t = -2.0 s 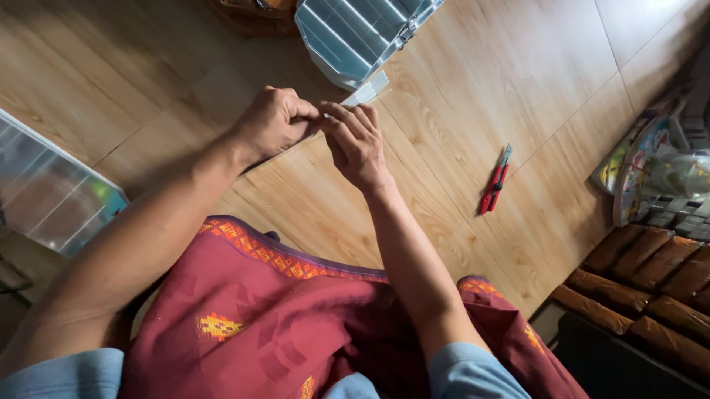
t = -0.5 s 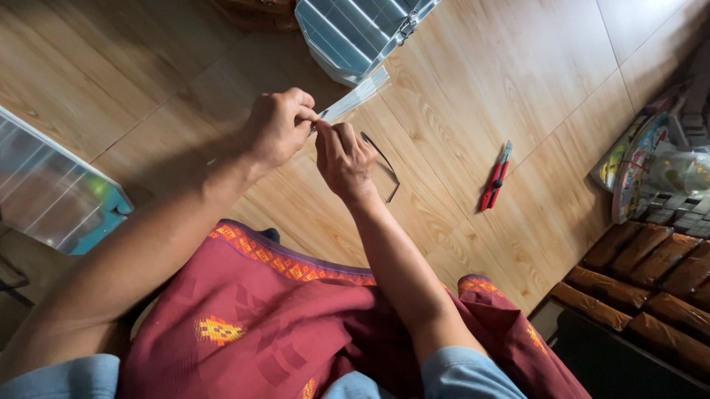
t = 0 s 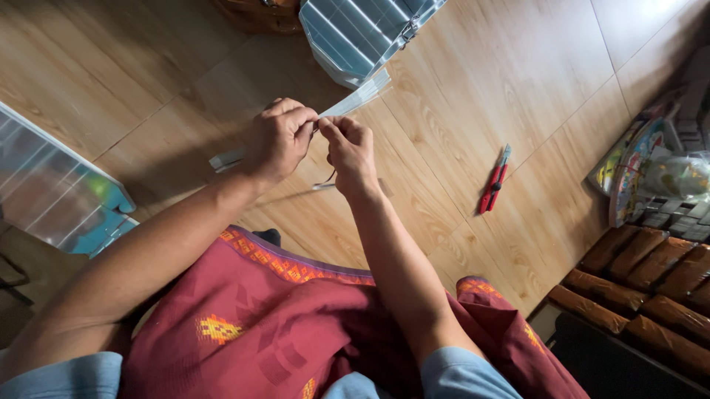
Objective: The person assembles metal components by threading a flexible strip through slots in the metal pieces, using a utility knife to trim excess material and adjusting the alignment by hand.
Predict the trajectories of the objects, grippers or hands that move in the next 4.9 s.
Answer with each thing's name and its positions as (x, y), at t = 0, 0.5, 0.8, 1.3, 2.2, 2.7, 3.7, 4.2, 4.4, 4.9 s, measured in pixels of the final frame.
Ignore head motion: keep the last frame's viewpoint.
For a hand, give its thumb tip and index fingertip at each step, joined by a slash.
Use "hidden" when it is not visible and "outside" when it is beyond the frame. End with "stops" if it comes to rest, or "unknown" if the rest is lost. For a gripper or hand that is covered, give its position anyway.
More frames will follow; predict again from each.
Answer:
red utility knife: (495, 181) (495, 181) (495, 181) (495, 181) (492, 169) (350, 153) (343, 130) (347, 122) (454, 90) (455, 167)
stack of shiny metallic sheets: (315, 122) (316, 122) (313, 123) (320, 121) (313, 113) (310, 114) (311, 112) (312, 109) (309, 110) (333, 130)
thin black flexible strip: (331, 175) (327, 173) (329, 175) (352, 155) (363, 146) (336, 162) (337, 162) (334, 161) (340, 166) (346, 166)
left hand: (311, 121)/(315, 118) (315, 125)/(313, 128) (310, 121)/(303, 123) (320, 127)/(318, 128) (315, 107)/(313, 107) (306, 97)/(307, 101) (313, 111)/(313, 113) (311, 108)/(305, 116) (316, 119)/(311, 117) (317, 127)/(313, 130)
right hand: (324, 122)/(320, 127) (323, 117)/(323, 125) (328, 127)/(330, 134) (379, 95)/(365, 113) (478, 172)/(491, 172) (357, 166)/(344, 141) (355, 144)/(343, 121) (356, 139)/(343, 119) (450, 116)/(462, 93) (450, 131)/(453, 127)

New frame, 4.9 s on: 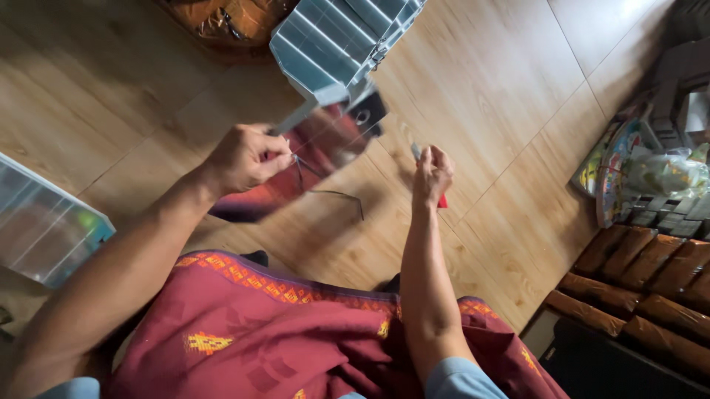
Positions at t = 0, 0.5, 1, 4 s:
red utility knife: (433, 183) (409, 191) stops
stack of shiny metallic sheets: (305, 157) (329, 123) (329, 63) (329, 63)
thin black flexible strip: (322, 191) (303, 154) (277, 186) (260, 150)
left hand: (290, 156)/(287, 159) (264, 111)/(265, 113) (269, 136)/(267, 143) unknown
right hand: (426, 148)/(429, 145) (363, 126)/(357, 110) (333, 109)/(329, 82) (335, 128)/(331, 104)

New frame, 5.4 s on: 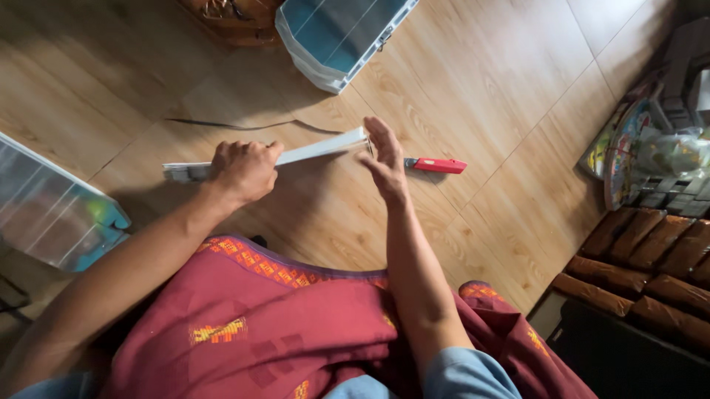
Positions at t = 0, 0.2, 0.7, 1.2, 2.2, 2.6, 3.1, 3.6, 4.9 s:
stack of shiny metallic sheets: (272, 158) (272, 158) (269, 162) (243, 145) (270, 138) (253, 144) (257, 146) (256, 142) (258, 140)
thin black flexible strip: (272, 124) (272, 124) (272, 124) (308, 135) (284, 149) (272, 156) (268, 135) (261, 133) (268, 128)
left hand: (269, 167)/(271, 159) (273, 169)/(268, 157) (277, 177)/(270, 161) (242, 166)/(223, 167) (241, 161)/(247, 146) (254, 154)/(246, 149) (264, 161)/(261, 133) (258, 128)/(256, 112) (276, 137)/(266, 110)
right hand: (364, 153)/(372, 122) (387, 151)/(370, 125) (389, 139)/(373, 116) (330, 142)/(330, 134) (301, 178)/(303, 180) (289, 164)/(291, 164) (273, 145)/(273, 138) (273, 134)/(273, 127) (278, 149)/(272, 124)

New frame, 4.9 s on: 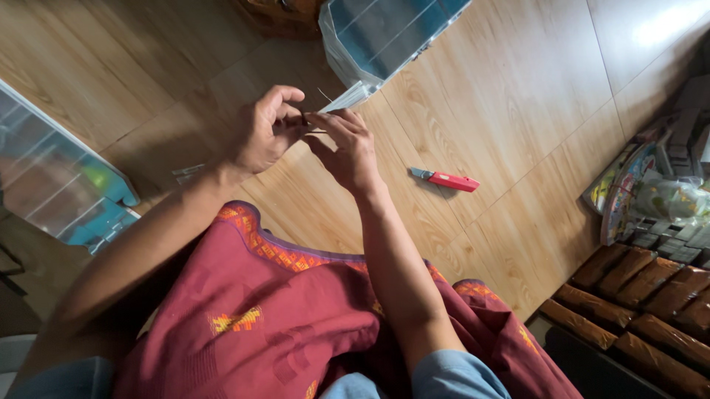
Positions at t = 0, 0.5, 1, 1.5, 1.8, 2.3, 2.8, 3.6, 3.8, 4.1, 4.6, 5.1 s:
stack of shiny metallic sheets: (291, 129) (289, 129) (287, 132) (315, 141) (321, 149) (322, 148) (323, 153) (319, 160) (318, 158) (319, 156) (331, 159) (366, 149)
thin black flexible strip: (305, 119) (302, 119) (309, 120) (326, 137) (335, 148) (334, 149) (332, 150) (336, 155) (337, 153) (332, 148) (348, 152) (385, 142)
left hand: (307, 127)/(302, 99) (293, 111)/(293, 93) (289, 141)/(289, 131) (322, 146)/(326, 136) (325, 154)/(322, 154) (332, 156)/(329, 157) (316, 148)/(309, 148) (331, 143)/(329, 148) (327, 136)/(328, 137) (321, 154)/(331, 138) (342, 150)/(344, 149) (382, 135)/(379, 136)
right hand: (309, 140)/(309, 115) (302, 134)/(303, 123) (316, 126)/(317, 123) (328, 141)/(326, 147) (344, 155)/(344, 155) (339, 154)/(338, 155) (348, 151)/(358, 158) (354, 157)/(351, 162) (349, 160)/(348, 163) (350, 158)/(348, 161) (365, 157)/(362, 165) (403, 145)/(396, 151)

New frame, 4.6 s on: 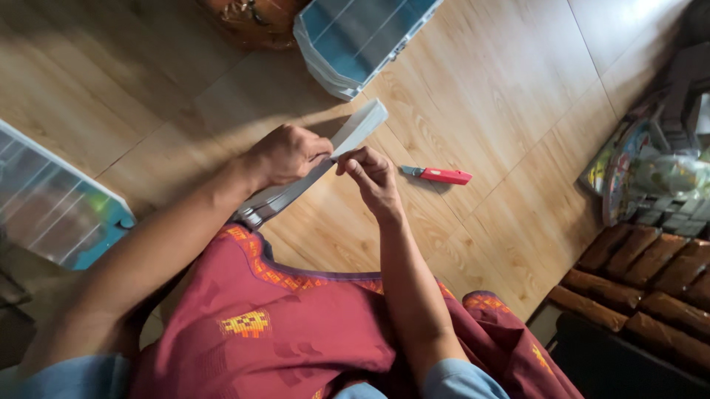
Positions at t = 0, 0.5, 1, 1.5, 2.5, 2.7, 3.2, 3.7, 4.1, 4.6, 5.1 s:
stack of shiny metallic sheets: (316, 166) (350, 153) (349, 158) (348, 159) (345, 158) (345, 158) (345, 156) (345, 152) stops
thin black flexible strip: (332, 158) (368, 145) (366, 148) (369, 152) (362, 146) (362, 145) (360, 142) (362, 135) (362, 134) (357, 148) (352, 143)
left hand: (325, 156)/(327, 155) (363, 138)/(361, 139) (363, 147)/(360, 146) (363, 153)/(363, 148) (364, 146)/(365, 144) (364, 140)/(365, 140) (355, 140)/(354, 124) (355, 147)/(356, 148) (356, 152)/(351, 151) (354, 152)/(346, 145) (322, 180)/(328, 148)
right hand: (349, 162)/(347, 169) (386, 146)/(379, 152) (387, 146)/(381, 151) (381, 159)/(377, 164) (361, 153)/(371, 146) (362, 151)/(370, 149) (364, 148)/(365, 145) (362, 144)/(358, 151) (362, 143)/(358, 149) (363, 150)/(365, 158) (369, 146)/(385, 133)

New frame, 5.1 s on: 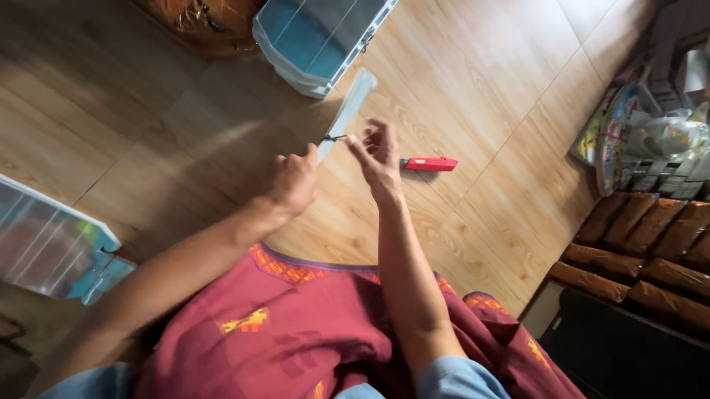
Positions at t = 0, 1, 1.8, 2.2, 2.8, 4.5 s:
stack of shiny metallic sheets: (324, 146) (294, 138) (272, 116) (336, 58) outside outside
thin black flexible strip: (334, 137) (307, 140) (291, 124) (346, 54) outside outside
left hand: (308, 177)/(311, 145) (276, 152)/(281, 137) (214, 139)/(219, 123) (242, 103)/(254, 83) (273, 55)/(273, 56) unknown
right hand: (351, 139)/(365, 124) (419, 136)/(395, 116) (391, 137)/(382, 128) (477, 100)/(461, 80) (328, 116)/(318, 107) (93, 158)/(101, 152)

